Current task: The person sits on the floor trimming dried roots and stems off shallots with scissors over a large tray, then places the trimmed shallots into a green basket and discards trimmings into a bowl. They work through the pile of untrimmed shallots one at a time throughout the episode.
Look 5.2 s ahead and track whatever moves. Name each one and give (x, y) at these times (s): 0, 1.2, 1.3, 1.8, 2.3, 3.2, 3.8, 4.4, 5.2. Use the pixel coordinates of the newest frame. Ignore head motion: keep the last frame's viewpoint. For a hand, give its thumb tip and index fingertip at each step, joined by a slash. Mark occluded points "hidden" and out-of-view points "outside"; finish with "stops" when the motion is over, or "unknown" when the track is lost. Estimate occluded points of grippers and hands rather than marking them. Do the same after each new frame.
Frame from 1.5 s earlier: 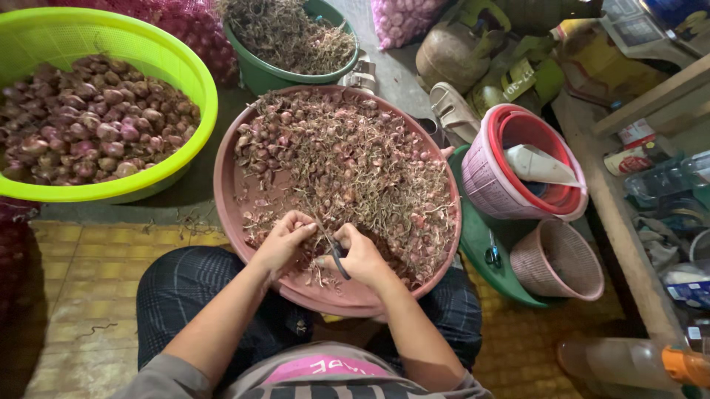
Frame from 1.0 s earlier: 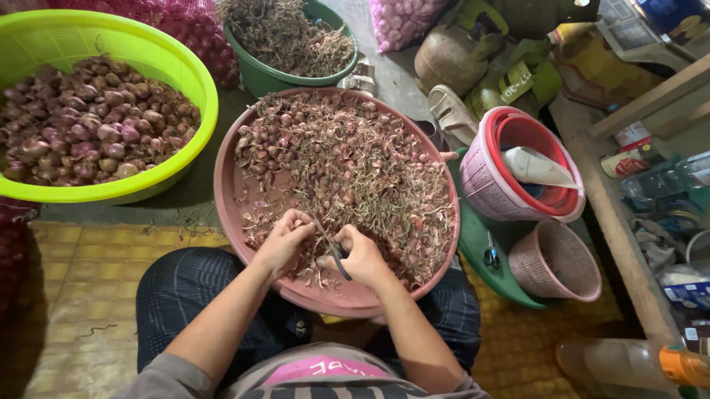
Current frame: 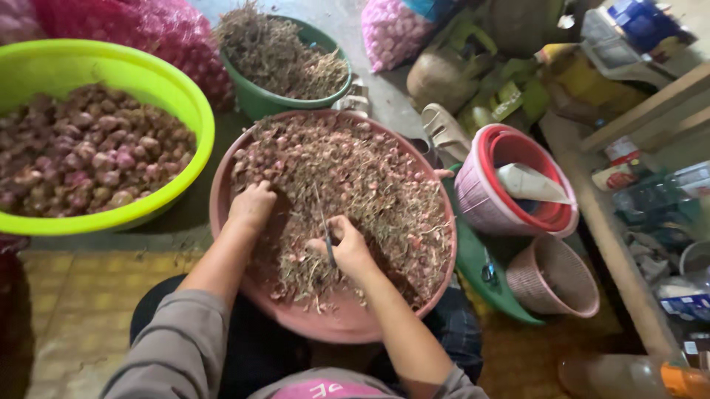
black-handled scissors: (326, 231) (355, 238) (356, 244) (346, 239) (347, 248) (361, 249) (363, 249) (356, 244) (339, 263)
small brown shallot: hidden hidden hidden hidden hidden hidden hidden (334, 249) (315, 244)
left hand: (269, 198)/(273, 198) (311, 224)/(315, 214) (314, 233)/(319, 220) (292, 210)/(284, 210) (314, 221)/(318, 219) (316, 252)/(317, 241) (335, 244)/(329, 237) (335, 247)/(334, 248) (321, 238)/(318, 237)
right hand: (309, 244)/(324, 229) (338, 247)/(351, 240) (339, 249)/(352, 243) (328, 247)/(342, 235) (330, 253)/(347, 236) (344, 251)/(359, 240) (343, 258)/(360, 241) (334, 251)/(347, 231) (331, 281)/(344, 263)

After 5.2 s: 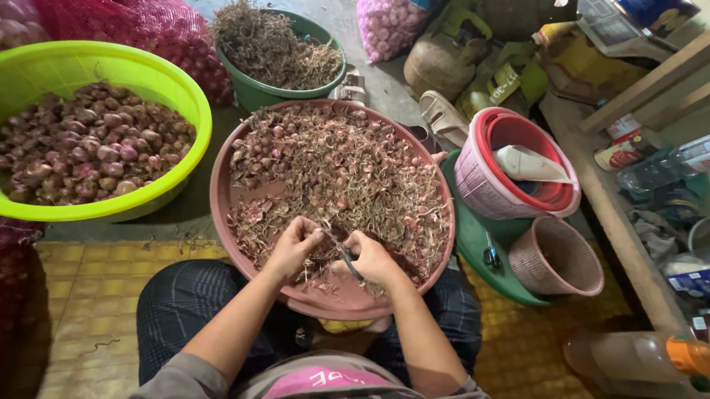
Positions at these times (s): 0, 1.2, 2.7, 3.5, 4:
black-handled scissors: (342, 252) (386, 234) (342, 256) (373, 243) (349, 235)
left hand: (323, 228)/(320, 226) (303, 257)/(307, 241) (322, 224)/(321, 228) (319, 221)/(323, 211) (328, 235)/(326, 236)
right hand: (334, 269)/(347, 251) (367, 238)/(377, 231) (329, 268)/(341, 254) (357, 246)/(367, 240) (329, 241)/(341, 224)

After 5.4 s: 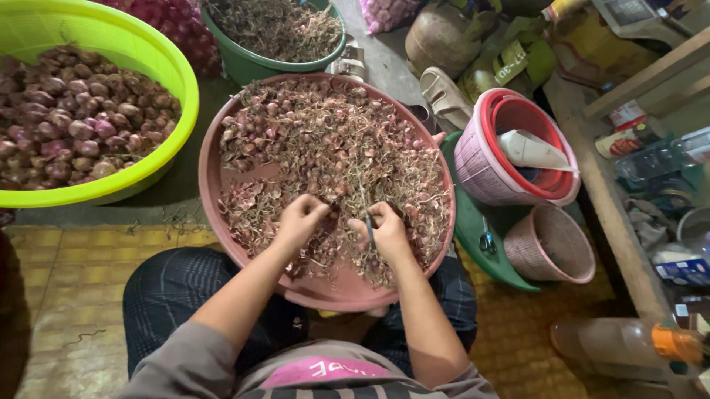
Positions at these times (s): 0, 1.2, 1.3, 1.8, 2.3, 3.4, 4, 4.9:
black-handled scissors: (368, 221) (351, 229) (343, 239) (342, 231) (355, 222) (334, 239) (341, 233) (362, 229)
left hand: (324, 208)/(322, 208) (321, 213)/(323, 210) (320, 210)/(320, 208) (317, 207)/(315, 206) (288, 169)/(291, 167) (307, 214)/(307, 208) (295, 204)/(295, 191) (320, 217)/(319, 215)
right hand: (348, 222)/(363, 217) (334, 234)/(350, 215) (329, 249)/(347, 228) (331, 243)/(346, 235) (338, 230)/(354, 222) (324, 254)/(337, 240) (327, 249)/(342, 235) (364, 241)/(369, 225)

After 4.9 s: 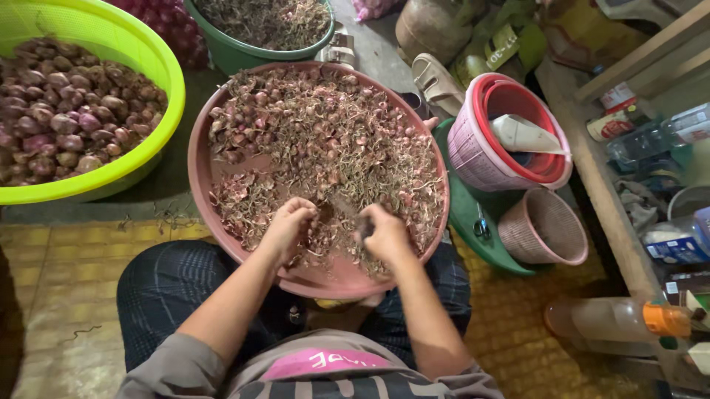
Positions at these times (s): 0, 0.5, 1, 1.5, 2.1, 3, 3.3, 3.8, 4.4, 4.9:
black-handled scissors: (357, 219) (360, 210) (357, 206) (356, 220) (345, 231) (339, 231) (351, 220) (352, 220) (335, 230) (335, 226)
pink shallot: hidden (332, 223) (326, 217) (324, 214) (319, 218) hidden hidden hidden hidden hidden
left hand: (314, 209)/(313, 207) (330, 214)/(333, 211) (324, 212)/(326, 208) (318, 206)/(324, 202) (320, 213)/(319, 212) (323, 219)/(321, 215) (327, 223)/(324, 217) (303, 196)/(302, 193) (312, 204)/(307, 201) (311, 204)/(309, 202)
right hand: (360, 232)/(364, 215) (337, 216)/(347, 201) (335, 214)/(345, 197) (342, 225)/(358, 207) (337, 247)/(353, 229) (330, 248)/(347, 222) (331, 226)/(343, 207) (336, 229)/(351, 210) (323, 244)/(336, 235) (324, 241)/(337, 233)

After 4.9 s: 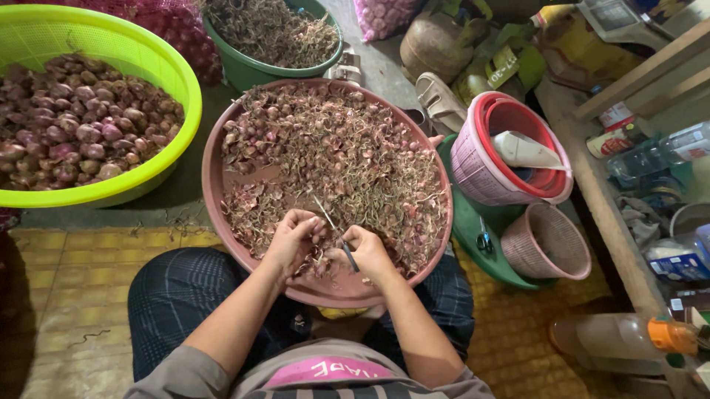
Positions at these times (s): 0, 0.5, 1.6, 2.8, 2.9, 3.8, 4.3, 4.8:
black-handled scissors: (339, 237) (344, 233) (334, 214) (330, 182) (336, 181) (330, 201) (320, 227) (317, 229)
shallot with dry stem: hidden hidden hidden (306, 186) (304, 189) (294, 194) (299, 212) hidden
left hand: (316, 215)/(314, 213) (249, 134)/(229, 96) (278, 169)/(287, 147) (305, 168)/(301, 174) (296, 163)/(295, 170) (297, 188)/(298, 190) (303, 211)/(299, 209) (286, 196)/(287, 198)
right hand: (328, 252)/(341, 244) (326, 239)/(339, 232) (318, 219)/(332, 206) (306, 184)/(320, 161) (309, 181)/(324, 158) (315, 208)/(333, 187) (313, 242)/(324, 230) (294, 236)/(308, 216)

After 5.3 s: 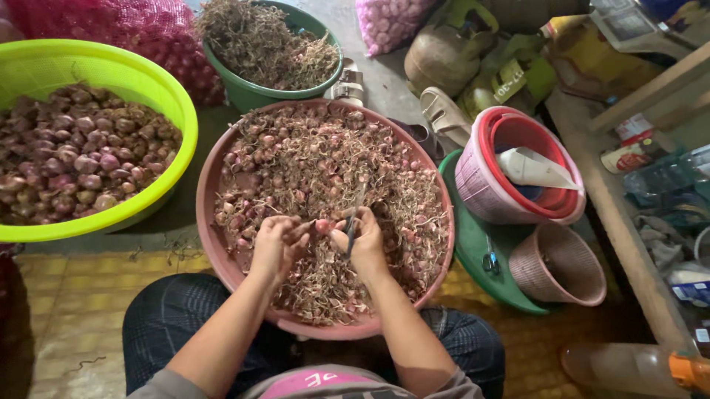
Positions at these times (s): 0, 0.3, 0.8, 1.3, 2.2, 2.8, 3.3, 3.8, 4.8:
black-handled scissors: (353, 223) (342, 232) (335, 247) (349, 246) (328, 243) (325, 252) (324, 257) (343, 246) (340, 242)
pink-red shallot: (323, 226) (318, 227) (307, 230) hidden hidden hidden hidden hidden hidden
shallot with thin dry stem: hidden hidden hidden hidden (284, 225) (301, 236) (300, 230) hidden hidden
left hand: (290, 220)/(291, 216) (313, 227)/(319, 221) (310, 236)/(304, 224) (292, 215)/(284, 210) (278, 221)/(284, 215) (299, 235)/(296, 231) (293, 229)/(291, 227) (266, 218)/(265, 212) (323, 239)/(320, 242)
right hand: (331, 232)/(343, 215) (327, 234)/(339, 218) (332, 272)/(345, 243) (333, 258)/(347, 244) (313, 263)/(329, 241) (315, 267)/(330, 253) (314, 275)/(331, 254) (325, 258)/(342, 249) (322, 247)/(335, 228)

